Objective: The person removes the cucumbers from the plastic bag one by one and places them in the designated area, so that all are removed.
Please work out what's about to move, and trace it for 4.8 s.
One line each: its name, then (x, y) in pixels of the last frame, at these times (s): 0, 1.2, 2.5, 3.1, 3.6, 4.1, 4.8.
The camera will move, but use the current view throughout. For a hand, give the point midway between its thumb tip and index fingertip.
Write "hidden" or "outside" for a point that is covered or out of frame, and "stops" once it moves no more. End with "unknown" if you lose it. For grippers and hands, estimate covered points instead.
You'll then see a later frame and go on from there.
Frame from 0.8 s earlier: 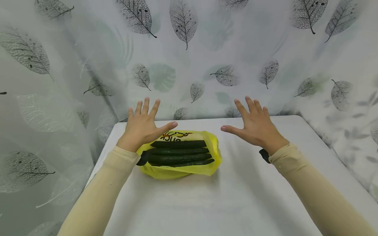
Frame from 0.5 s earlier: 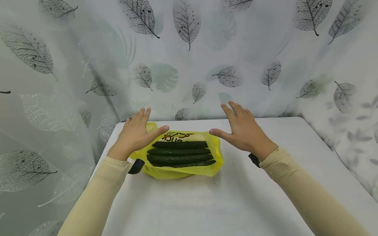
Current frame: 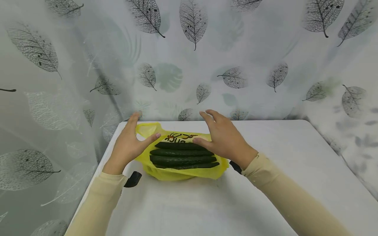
yellow plastic bag: (181, 159) (175, 156) (174, 158) (175, 157) (175, 158) (174, 157) (174, 161)
left hand: (149, 123) (139, 149) (144, 151) (146, 151) (146, 151) (140, 151) (138, 147)
right hand: (199, 127) (172, 143) (178, 160) (179, 162) (179, 163) (179, 161) (182, 156)

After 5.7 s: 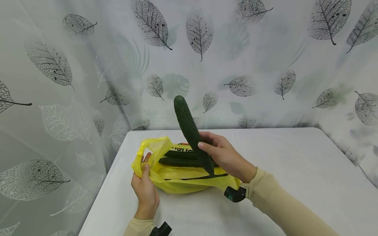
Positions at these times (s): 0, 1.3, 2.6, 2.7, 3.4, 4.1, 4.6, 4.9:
green cucumber: (194, 135) (235, 122) (272, 151) (273, 151) (276, 156) (273, 153) stops
right hand: (197, 139) (239, 124) (270, 152) (272, 152) (274, 157) (272, 155) (259, 140) (234, 130)

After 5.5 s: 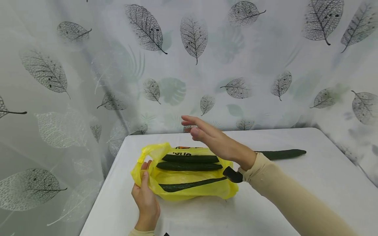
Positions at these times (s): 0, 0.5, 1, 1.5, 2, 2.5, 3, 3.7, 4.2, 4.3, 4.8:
green cucumber: (192, 185) (192, 185) (192, 185) (186, 186) (188, 186) (187, 182) (185, 173) (187, 158) (207, 123) (216, 115) (240, 109)
right hand: (187, 123) (181, 146) (180, 174) (187, 184) (188, 188) (190, 184) (193, 175) (196, 162) (211, 140) (218, 132) (243, 125)

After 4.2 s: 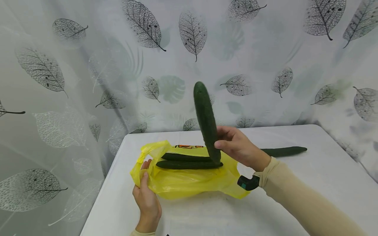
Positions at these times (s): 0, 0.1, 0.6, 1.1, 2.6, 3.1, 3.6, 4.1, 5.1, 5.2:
green cucumber: (207, 122) (216, 113) (241, 107) (251, 135) (277, 163) stops
left hand: (145, 166) (146, 166) (148, 166) (148, 166) (149, 167) (148, 167) (149, 163) (151, 159) stops
right hand: (212, 138) (218, 130) (244, 123) (258, 140) (279, 164) (278, 163) (275, 159) (252, 138) (183, 146) (181, 143)

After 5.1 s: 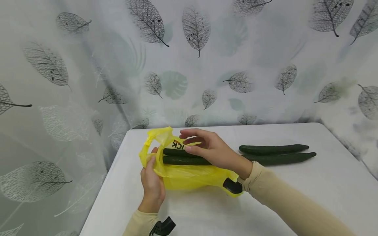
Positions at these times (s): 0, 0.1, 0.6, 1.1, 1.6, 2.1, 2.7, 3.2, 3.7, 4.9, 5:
green cucumber: (189, 161) (189, 161) (189, 161) (189, 161) (186, 160) (186, 161) (188, 164) (187, 165) (187, 164) (183, 149) (187, 145)
right hand: (185, 141) (183, 139) (178, 153) (181, 158) (188, 163) (189, 165) (191, 166) (196, 166) (199, 164) (202, 156) (204, 153)

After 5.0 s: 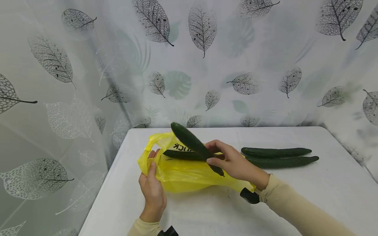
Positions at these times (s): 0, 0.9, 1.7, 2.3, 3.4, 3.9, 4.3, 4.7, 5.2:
green cucumber: (197, 147) (240, 110) (271, 146) (275, 162) (283, 171) stops
right hand: (207, 154) (244, 128) (281, 150) (291, 164) (293, 174) (295, 173) (268, 145) (216, 145) (183, 139)

